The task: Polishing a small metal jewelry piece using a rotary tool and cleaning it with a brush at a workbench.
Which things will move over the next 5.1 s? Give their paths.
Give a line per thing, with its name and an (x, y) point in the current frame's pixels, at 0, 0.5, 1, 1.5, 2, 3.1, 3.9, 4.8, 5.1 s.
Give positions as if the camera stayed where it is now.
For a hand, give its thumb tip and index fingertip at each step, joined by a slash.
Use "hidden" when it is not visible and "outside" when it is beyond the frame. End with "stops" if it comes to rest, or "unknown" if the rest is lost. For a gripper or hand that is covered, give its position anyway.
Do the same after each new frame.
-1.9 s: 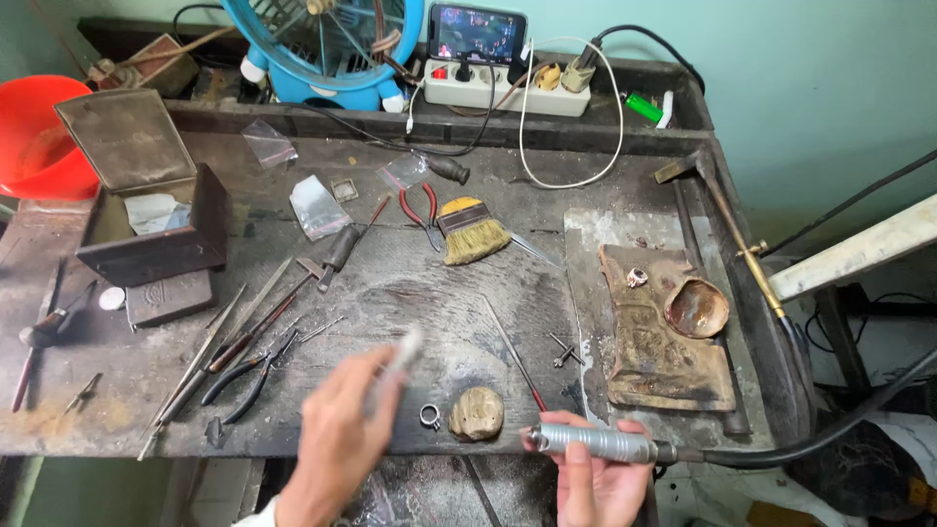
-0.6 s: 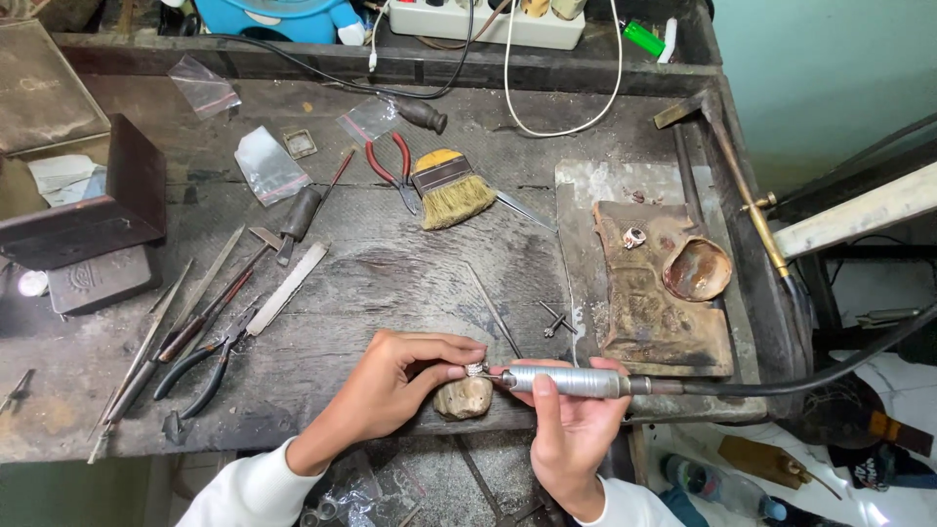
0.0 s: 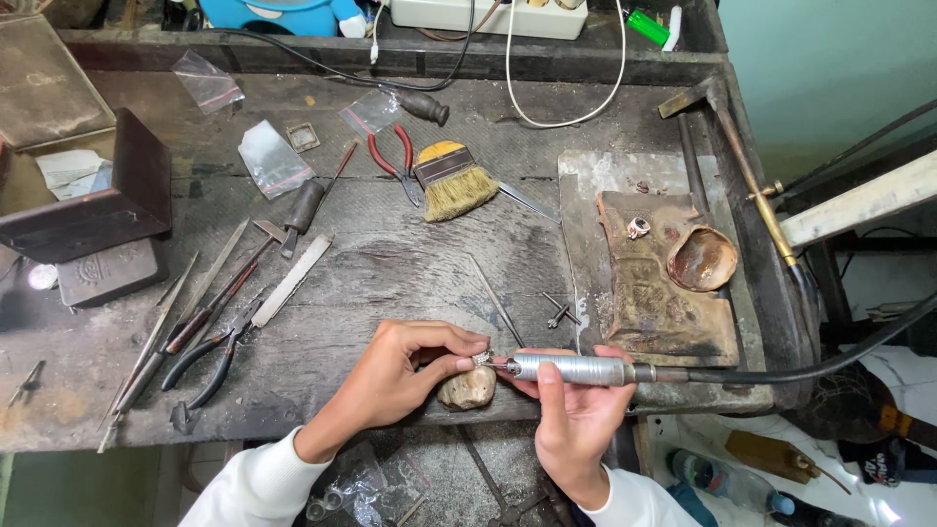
left hand: (472, 362)/(484, 353) (475, 361)/(481, 358) (475, 362)/(481, 359) (473, 362)/(472, 366) (475, 362)/(471, 368) (473, 358)/(460, 367) (478, 356)/(455, 363) stops

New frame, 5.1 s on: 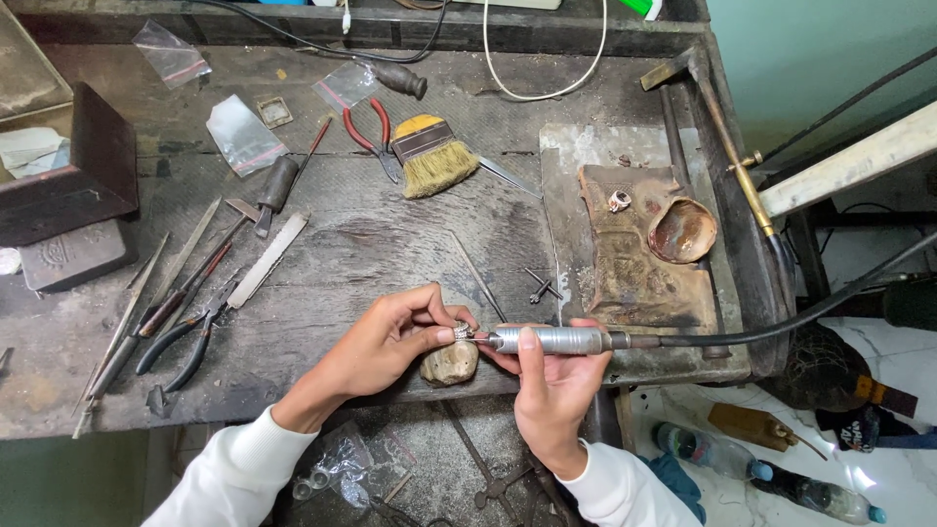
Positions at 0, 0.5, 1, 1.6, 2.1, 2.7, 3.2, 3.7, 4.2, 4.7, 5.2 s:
left hand: (453, 332)/(435, 336) (453, 332)/(434, 336) (454, 332)/(434, 338) (453, 333)/(434, 336) (454, 333)/(435, 336) (453, 331)/(445, 331) (453, 330)/(442, 330) (453, 331)/(442, 331) (455, 333)/(473, 328) (454, 330)/(444, 337) (453, 331)/(446, 336)

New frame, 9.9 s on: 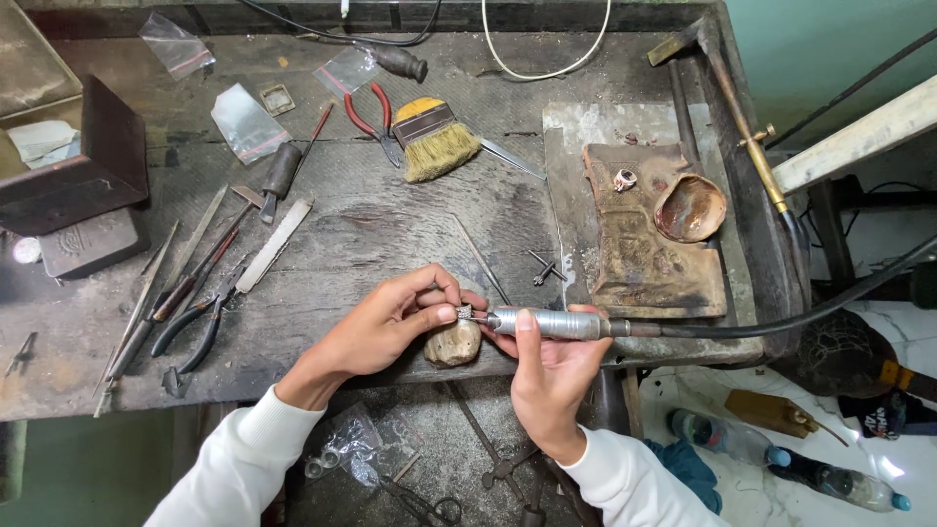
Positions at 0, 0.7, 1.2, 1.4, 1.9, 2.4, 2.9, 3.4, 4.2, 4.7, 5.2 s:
left hand: (454, 309)/(449, 313) (452, 308)/(449, 312) (451, 307)/(451, 311) (451, 307)/(451, 312) (451, 308)/(450, 313) (449, 306)/(451, 312) (450, 305)/(453, 311) (450, 303)/(453, 312) (452, 312)/(471, 296) (460, 330)/(452, 316) (455, 321)/(462, 314)

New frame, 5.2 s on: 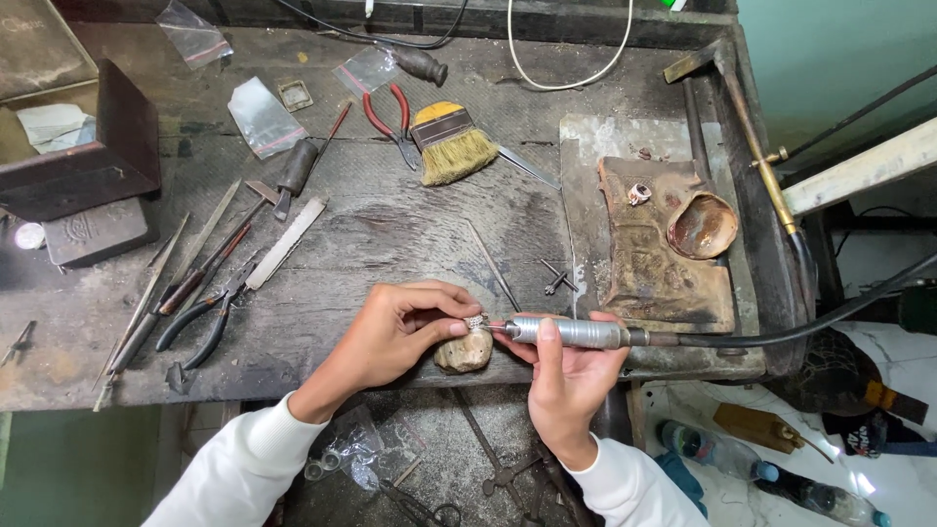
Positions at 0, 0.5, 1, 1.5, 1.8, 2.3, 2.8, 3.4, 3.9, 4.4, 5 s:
left hand: (468, 328)/(475, 321) (470, 327)/(476, 316) (471, 325)/(470, 325) (470, 325)/(467, 327) (470, 323)/(467, 327) (470, 324)/(466, 326) (468, 324)/(465, 328) (472, 325)/(472, 321) (473, 329)/(472, 321) (469, 322)/(455, 328) (470, 325)/(461, 325)

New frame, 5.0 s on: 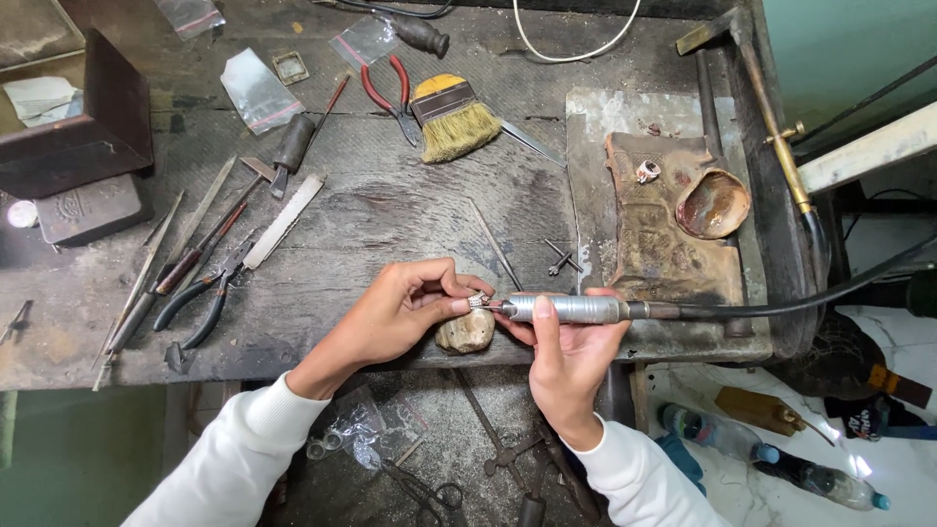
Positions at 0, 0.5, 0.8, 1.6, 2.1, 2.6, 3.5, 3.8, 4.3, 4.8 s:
left hand: (471, 306)/(462, 307) (471, 307)/(462, 308) (472, 306)/(461, 306) (470, 305)/(464, 306) (470, 304)/(464, 303) (468, 301)/(471, 294) (471, 301)/(461, 308) (473, 303)/(473, 302) (474, 304)/(479, 297) (472, 303)/(475, 294)

